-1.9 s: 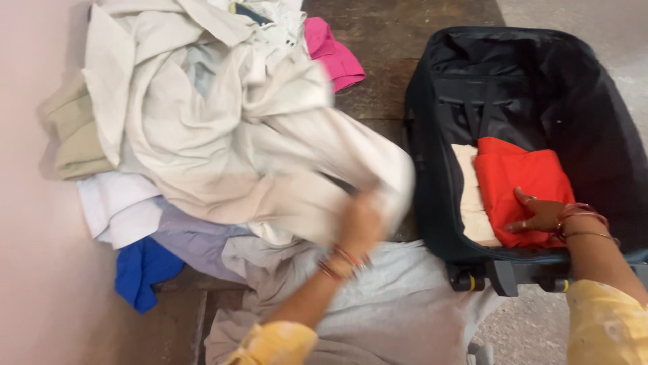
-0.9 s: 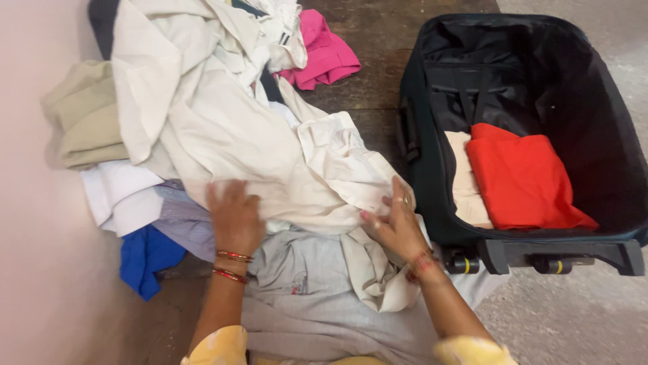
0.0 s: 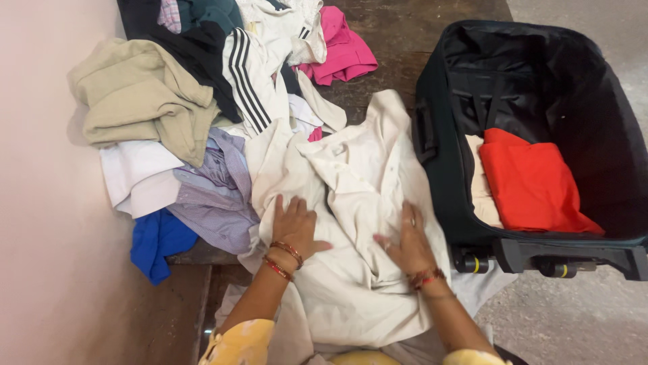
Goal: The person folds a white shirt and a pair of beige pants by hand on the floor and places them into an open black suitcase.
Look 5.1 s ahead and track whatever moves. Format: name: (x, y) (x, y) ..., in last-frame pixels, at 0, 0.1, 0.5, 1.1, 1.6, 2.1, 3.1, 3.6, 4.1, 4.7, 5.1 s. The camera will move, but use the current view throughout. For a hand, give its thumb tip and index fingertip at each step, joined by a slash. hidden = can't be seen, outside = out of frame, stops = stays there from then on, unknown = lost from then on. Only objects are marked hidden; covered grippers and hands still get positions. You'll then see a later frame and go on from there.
off-white button shirt: (349, 233) (350, 235) (355, 249) (356, 248) (359, 248) (360, 249) (361, 248) (362, 238) (361, 243) (365, 248) (364, 249)
left hand: (327, 238)/(315, 208) (322, 235)/(313, 223) (324, 242)/(318, 237) (372, 202)/(364, 204) (371, 204)/(371, 206) (368, 204)/(370, 205) (350, 193)/(346, 189) (352, 179)/(350, 183) (362, 188)/(358, 189) (363, 195)/(362, 195) (363, 194)/(362, 193)
right hand: (376, 236)/(408, 200) (379, 244)/(411, 207) (406, 234)/(417, 200) (382, 195)/(385, 190) (376, 205)/(375, 195) (380, 204)/(375, 196) (378, 184)/(380, 179) (367, 177)/(373, 173) (368, 192)/(372, 187) (371, 195)/(371, 191) (375, 196)/(372, 193)

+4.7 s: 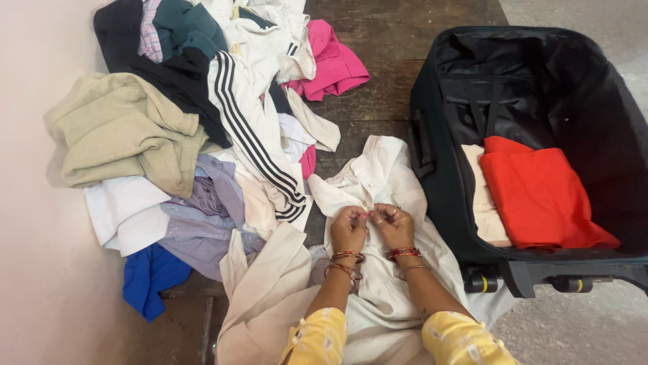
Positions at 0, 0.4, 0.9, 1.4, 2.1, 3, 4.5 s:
left hand: (365, 214)/(364, 214) (365, 213)/(364, 213) (365, 212)/(361, 213) (359, 209)/(360, 210) (338, 196)/(335, 200) (364, 206)/(362, 208) (360, 209)/(361, 216)
right hand: (372, 213)/(372, 208) (377, 213)/(373, 211) (370, 217)/(370, 214) (373, 211)/(372, 211) (347, 189)/(359, 181) (369, 207)/(367, 205) (364, 218)/(365, 215)

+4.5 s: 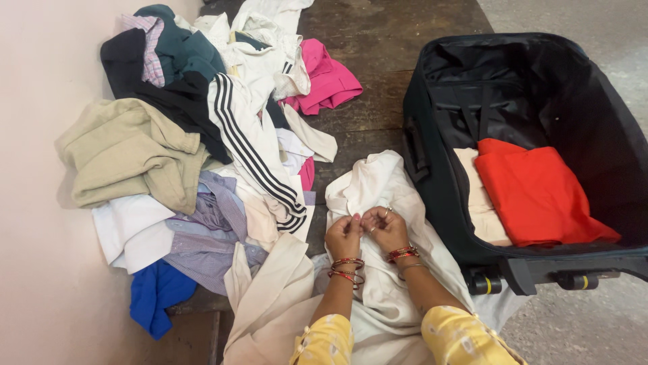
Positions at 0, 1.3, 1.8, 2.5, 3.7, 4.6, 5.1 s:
off-white button shirt: (370, 276) (364, 278) (331, 239) (331, 245) (329, 258) (348, 266) (348, 235)
left hand: (358, 214)/(360, 220) (347, 227)/(345, 217) (327, 235)/(281, 204) (406, 343)/(384, 283) (359, 270)/(375, 277) (329, 214)/(298, 198) (233, 162)/(221, 151)
right hand: (363, 222)/(364, 219) (419, 188)/(415, 189) (393, 235)/(409, 204) (403, 290)/(406, 265) (468, 256)/(462, 236) (427, 243)/(423, 237) (603, 133)/(624, 80)

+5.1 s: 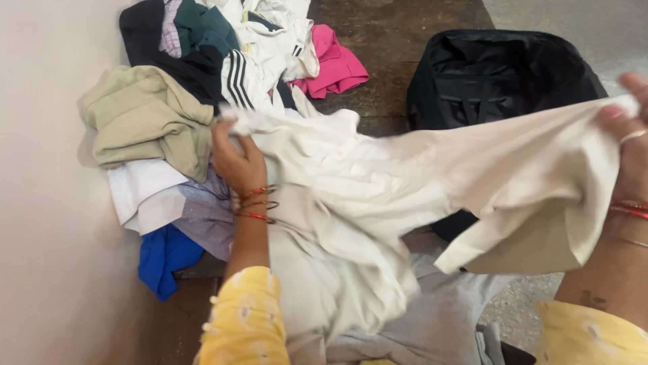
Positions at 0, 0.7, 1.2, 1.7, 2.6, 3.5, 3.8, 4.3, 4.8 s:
off-white button shirt: (349, 208) (335, 200) (359, 221) (365, 240) (374, 249) (358, 232) (365, 221) (361, 183) (371, 204)
left hand: (243, 136)/(234, 124) (278, 259)/(219, 244) (281, 295)/(271, 310) (280, 346)/(282, 332) (300, 256)/(282, 249) (296, 173)/(271, 148) (304, 160)/(283, 160) (317, 144)/(271, 112) (335, 198)/(296, 171)
right hand: (588, 119)/(611, 73) (375, 286)/(416, 259) (470, 272)/(453, 266) (465, 317)/(480, 282) (494, 252)/(542, 235) (467, 148)/(476, 128) (408, 135)/(410, 112) (414, 121)/(426, 91) (539, 215)/(576, 192)

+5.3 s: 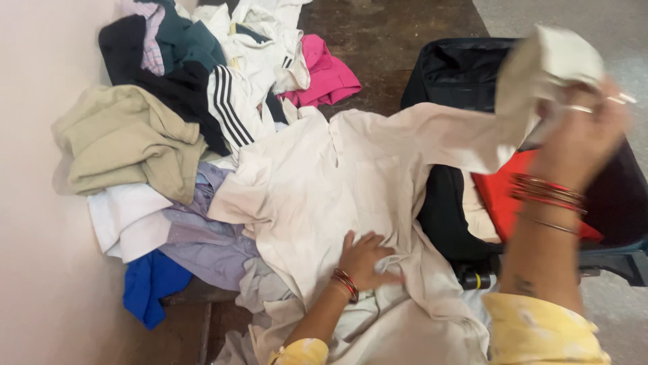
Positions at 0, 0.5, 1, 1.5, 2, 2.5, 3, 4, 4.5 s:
off-white button shirt: (354, 223) (341, 228) (340, 221) (328, 213) (333, 216) (338, 214) (332, 230) (327, 228) (335, 227)
left hand: (399, 279)/(390, 248) (288, 176)/(295, 172) (267, 190)/(271, 185) (259, 177)/(247, 168) (264, 175)/(239, 172) (337, 189)/(326, 171) (221, 203)/(240, 219) (189, 153)/(173, 152) (311, 212)/(314, 189)
right hand: (578, 85)/(578, 81) (360, 188)/(375, 160) (380, 150)/(378, 133) (345, 141)/(345, 113) (359, 178)/(377, 148) (357, 192)/(367, 163) (356, 199)/(366, 171) (344, 217)/(360, 189) (345, 218)/(363, 192)

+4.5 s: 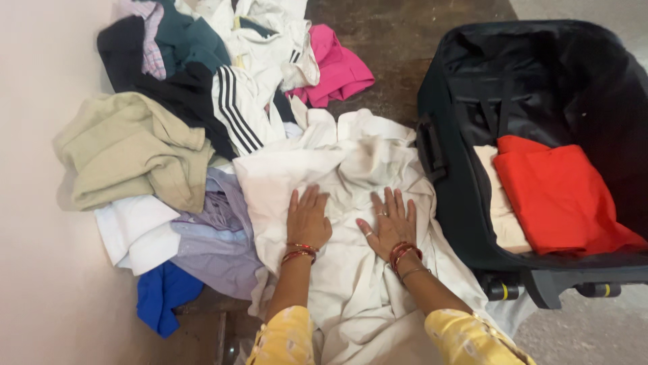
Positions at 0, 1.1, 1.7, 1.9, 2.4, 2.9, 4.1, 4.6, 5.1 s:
off-white button shirt: (349, 233) (352, 226) (352, 225) (353, 222) (354, 224) (361, 236) (392, 198) (370, 231) (384, 239)
left hand: (324, 218)/(326, 194) (334, 213)/(308, 179) (335, 211)/(306, 179) (333, 211)/(300, 183) (290, 183)/(251, 188) (314, 166)/(312, 174) (303, 57)/(243, 40) (320, 285)/(293, 275) outside/(383, 358)
right hand: (360, 224)/(378, 195) (357, 200)/(354, 189) (370, 156)/(384, 142) (384, 164)/(403, 116) (380, 172)/(405, 120) (382, 169)/(390, 158) (479, 6)/outside (447, 270)/(457, 249) (446, 312)/(457, 299)

